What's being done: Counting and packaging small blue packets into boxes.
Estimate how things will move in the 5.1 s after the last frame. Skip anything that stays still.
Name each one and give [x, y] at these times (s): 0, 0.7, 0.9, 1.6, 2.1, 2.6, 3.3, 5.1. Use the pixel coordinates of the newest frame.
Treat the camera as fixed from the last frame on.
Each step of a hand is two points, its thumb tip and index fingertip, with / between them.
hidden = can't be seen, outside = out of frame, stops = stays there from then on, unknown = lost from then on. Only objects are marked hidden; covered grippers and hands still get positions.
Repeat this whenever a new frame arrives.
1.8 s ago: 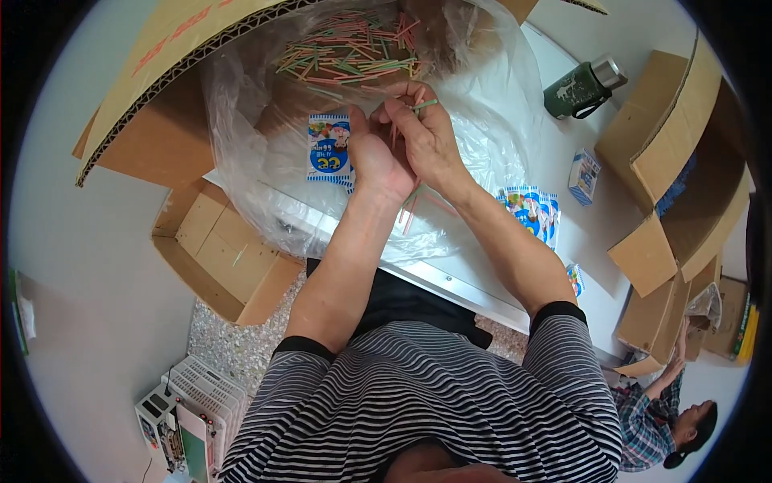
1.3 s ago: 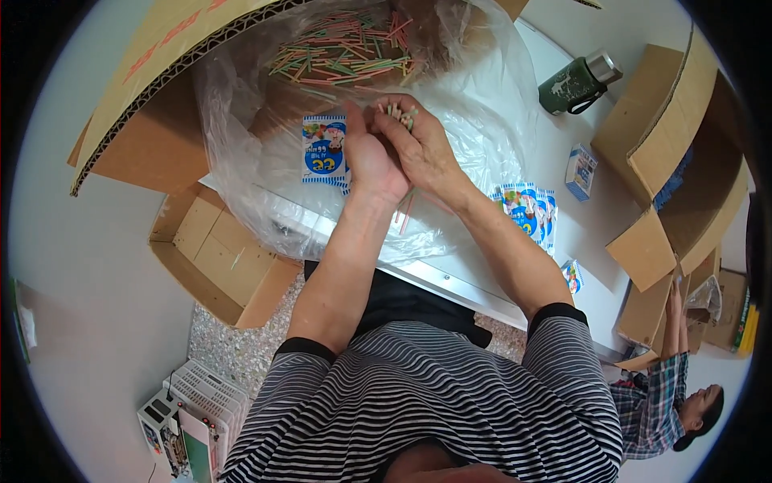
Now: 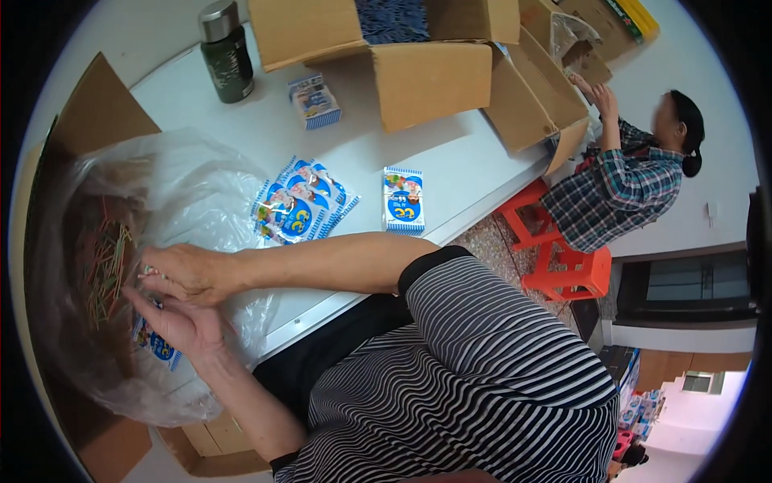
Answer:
bundle of colored candy sticks: [152, 273] [172, 236] [194, 239] [194, 223] [181, 235] [160, 255] [166, 277] [172, 289]
blue candy packet: [157, 343] [157, 343] [164, 325] [156, 315] [149, 338] [188, 332] [198, 332] [205, 318]
left hand: [135, 292]/[146, 258] [139, 317]/[139, 310] [153, 320]/[147, 326] [152, 311]/[143, 322] [137, 330]/[144, 340] [173, 327]/[181, 323] [193, 315]/[196, 306] [194, 301]/[194, 288]
right hand: [153, 290]/[154, 278] [165, 249]/[165, 239] [190, 244]/[194, 234] [190, 233]/[197, 228] [199, 223]/[195, 224] [144, 234]/[143, 262] [153, 286]/[159, 299] [160, 255]/[146, 275]

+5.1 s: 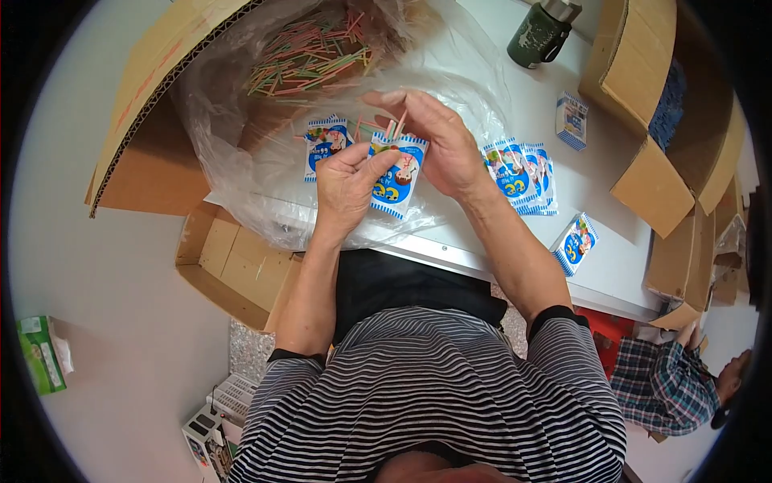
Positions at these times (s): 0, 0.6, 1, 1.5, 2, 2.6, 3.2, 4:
blue candy packet: [394, 174] [379, 159] [494, 177] [500, 181] [510, 192] hidden hidden hidden
stack of blue candy packets: [520, 175] [520, 175] [520, 175] [529, 179] [527, 181] [538, 192] [539, 197] [514, 190]
left hand: [392, 154]/[396, 147] [371, 141]/[373, 137] [470, 184]/[458, 161] [497, 200]/[495, 184] [502, 207]/[482, 167] [513, 216]/[514, 161] [517, 215]/[518, 170] [511, 207]/[508, 180]
right hand: [417, 98]/[382, 98] [395, 161]/[400, 119] [490, 189]/[496, 185] [521, 161]/[553, 178] [516, 188]/[540, 176] [523, 218]/[547, 171] [526, 220]/[544, 178] [525, 216]/[534, 179]

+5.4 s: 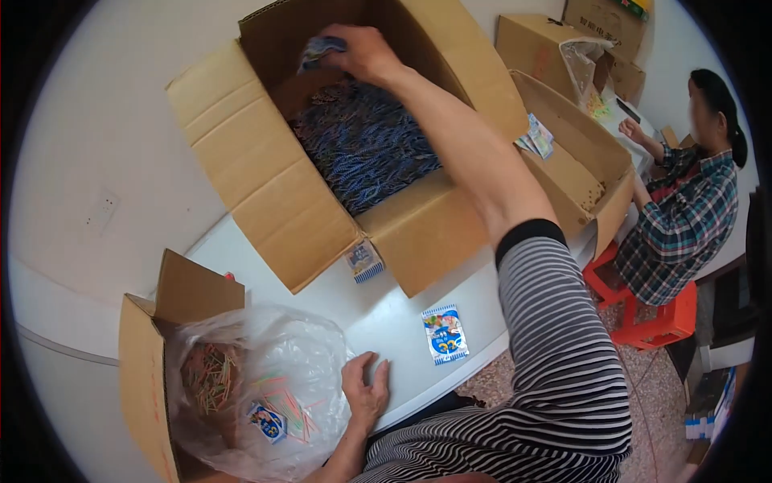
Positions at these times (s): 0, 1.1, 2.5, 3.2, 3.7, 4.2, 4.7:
stack of blue candy packets: [321, 52] [302, 100] hidden hidden hidden hidden hidden
left hand: [382, 365]/[371, 356] [392, 367]/[378, 359] [221, 395]/[213, 390] [216, 369]/[211, 368] [211, 380]/[204, 377] [196, 387]/[187, 383] [197, 393]/[187, 389]
right hand: [323, 61]/[320, 38] [301, 118]/[286, 99] [328, 380]/[321, 373] unknown

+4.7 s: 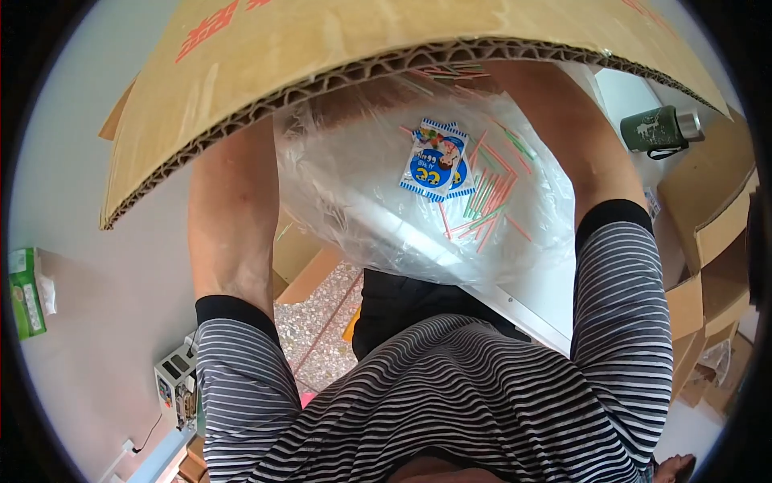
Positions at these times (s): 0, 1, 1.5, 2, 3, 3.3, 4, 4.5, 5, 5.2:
bundle of mostly green candy sticks: hidden hidden hidden [507, 61] [526, 149] [554, 147] [568, 150] [557, 188] [566, 200] [556, 201]
left hand: [362, 23]/[351, 7] [342, 22]/[327, 2] [353, 20]/outside [462, 27]/[437, 13] [534, 94]/[533, 105] [482, 126]/[469, 106] [532, 187]/[507, 174] [548, 175]/[552, 194] [495, 191]/[464, 179] [492, 194]/[470, 182]

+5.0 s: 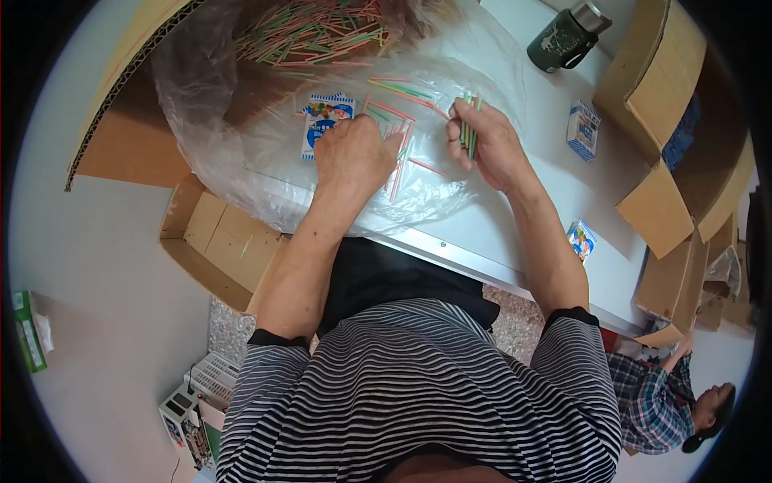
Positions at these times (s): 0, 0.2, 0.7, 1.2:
bundle of mostly green candy sticks: [469, 126] [460, 130] stops
bunch of mostly pink candy sticks: [397, 145] [398, 134] [392, 126] [456, 105]
left hand: [396, 141]/[366, 141] [395, 145]/[372, 142] [386, 135]/[374, 135] [457, 115]/[441, 127]
right hand: [462, 98]/[452, 115] [450, 109]/[442, 126] [447, 117]/[438, 134] [468, 107]/[439, 109]

